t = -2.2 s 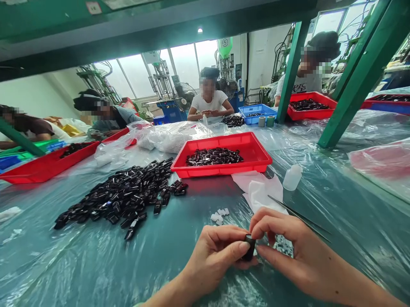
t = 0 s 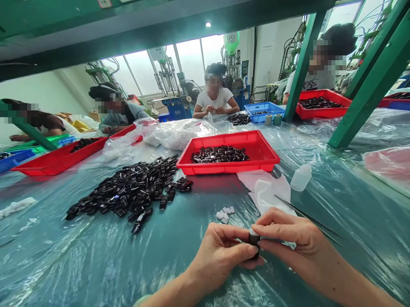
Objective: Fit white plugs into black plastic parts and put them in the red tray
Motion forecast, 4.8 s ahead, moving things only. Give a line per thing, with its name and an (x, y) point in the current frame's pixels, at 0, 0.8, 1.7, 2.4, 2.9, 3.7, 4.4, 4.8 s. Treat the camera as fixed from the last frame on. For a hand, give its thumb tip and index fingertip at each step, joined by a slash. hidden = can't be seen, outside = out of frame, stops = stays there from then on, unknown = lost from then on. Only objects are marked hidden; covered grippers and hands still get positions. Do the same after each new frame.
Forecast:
black plastic part: (254, 245) (253, 248) (253, 243) (243, 236) (244, 233) (244, 232) hidden hidden
small white plug: (254, 231) (252, 233) (252, 227) (242, 220) (240, 219) hidden hidden hidden
left hand: (265, 249)/(264, 243) (266, 251)/(264, 246) (248, 227)/(259, 239) (250, 228)/(249, 234) (254, 237)/(245, 217) (246, 225)/(242, 223) (223, 159)/(223, 155) (195, 174)/(195, 175)
right hand: (261, 240)/(246, 242) (258, 239)/(249, 248) (258, 229)/(243, 229) (278, 236)/(284, 248) (270, 232)/(273, 243) (257, 235)/(260, 238) (261, 238)/(253, 239) (261, 237)/(253, 241)

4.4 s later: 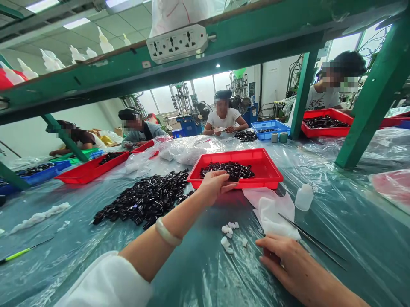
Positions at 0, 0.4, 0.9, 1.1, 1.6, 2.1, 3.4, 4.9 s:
black plastic part: hidden hidden hidden (211, 209) (242, 242) (244, 248) (244, 252) (256, 276)
translucent white squeeze bottle: (304, 197) (304, 197) (304, 197) (304, 197) (304, 197) (304, 197) (304, 197) (268, 237)
left hand: (230, 175)/(230, 172) (206, 188)/(206, 189) (205, 207)/(204, 207) (214, 213)/(217, 216) (238, 228)/(249, 240) (239, 233)/(252, 245) (248, 253)/(252, 252) (261, 280)/(267, 290)
right hand: (265, 253)/(257, 255) (264, 253)/(257, 256) (263, 254)/(259, 261) (261, 252)/(252, 250) (257, 264)/(245, 228) (258, 256)/(248, 233) (318, 235)/(315, 243) (277, 236)/(257, 230)

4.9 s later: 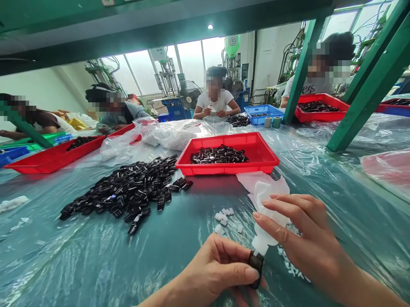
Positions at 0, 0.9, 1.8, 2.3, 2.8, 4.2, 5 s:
black plastic part: (255, 269) (255, 271) (259, 277) (259, 277) (258, 276) (256, 268) (233, 235)
translucent white squeeze bottle: (270, 226) (271, 232) (270, 233) (273, 234) (275, 236) (275, 203) (299, 189)
left hand: (262, 275)/(267, 282) (261, 274)/(269, 286) (265, 278)/(273, 290) (265, 280)/(273, 292) (264, 278)/(272, 289) (265, 286)/(268, 274) (246, 244)/(245, 242)
right hand: (279, 223)/(256, 219) (280, 229)/(260, 224) (277, 230)/(259, 227) (279, 234)/(262, 227) (278, 232)/(263, 226) (277, 202)/(272, 186) (283, 189)/(323, 158)

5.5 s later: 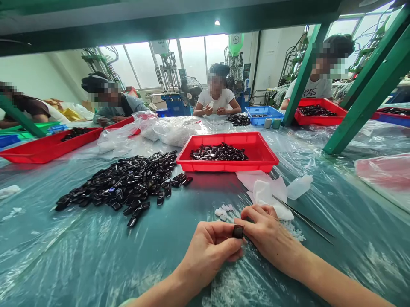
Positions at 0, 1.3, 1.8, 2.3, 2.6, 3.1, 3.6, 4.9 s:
black plastic part: (238, 232) (245, 247) (245, 249) (242, 241) (243, 245) (249, 248) (249, 248) (242, 239)
left hand: (252, 240)/(251, 239) (256, 255)/(259, 256) (253, 259)/(257, 268) (253, 246)/(252, 249) (254, 250)/(254, 253) (261, 258)/(259, 263) (259, 258)/(262, 260) (252, 246)/(256, 246)
right hand: (244, 226)/(239, 231) (252, 241)/(248, 252) (253, 244)/(246, 256) (267, 219)/(259, 224) (265, 228)/(268, 246) (256, 227)/(260, 241) (255, 235)/(257, 248) (256, 241)/(245, 235)

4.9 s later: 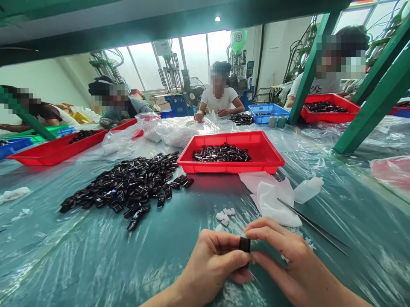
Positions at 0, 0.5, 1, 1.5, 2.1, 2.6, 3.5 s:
black plastic part: (245, 248) (242, 244) (238, 236) hidden hidden hidden hidden
black plastic part: (188, 182) (188, 182) (188, 182) (188, 182) (189, 184) (247, 252) (247, 252)
left hand: (255, 256)/(260, 256) (243, 231)/(254, 242) (245, 235)/(249, 235) (221, 144)/(219, 149) (195, 183)/(193, 181) (244, 253)/(242, 235) (251, 229)/(238, 243)
right hand: (259, 250)/(247, 244) (261, 247)/(242, 219) (261, 243)/(241, 218) (256, 245)/(240, 230) (253, 247)/(244, 251) (252, 247)/(240, 242) (247, 270)/(244, 253)

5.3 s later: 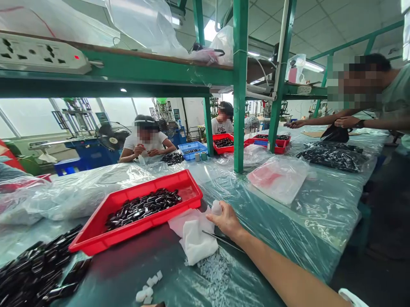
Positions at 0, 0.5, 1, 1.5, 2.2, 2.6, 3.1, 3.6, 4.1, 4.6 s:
translucent white squeeze bottle: (217, 209) (217, 208) (200, 242) (193, 272) (191, 288) (192, 290) (193, 291) (191, 294) stops
right hand: (209, 207)/(211, 204) (208, 208)/(209, 205) (200, 246)/(190, 235) (200, 260)/(176, 266) (196, 283)/(172, 287) (197, 284)/(172, 287) (198, 283)/(174, 288) (193, 292)/(174, 293) (196, 287)/(175, 290) (195, 283)/(173, 290)

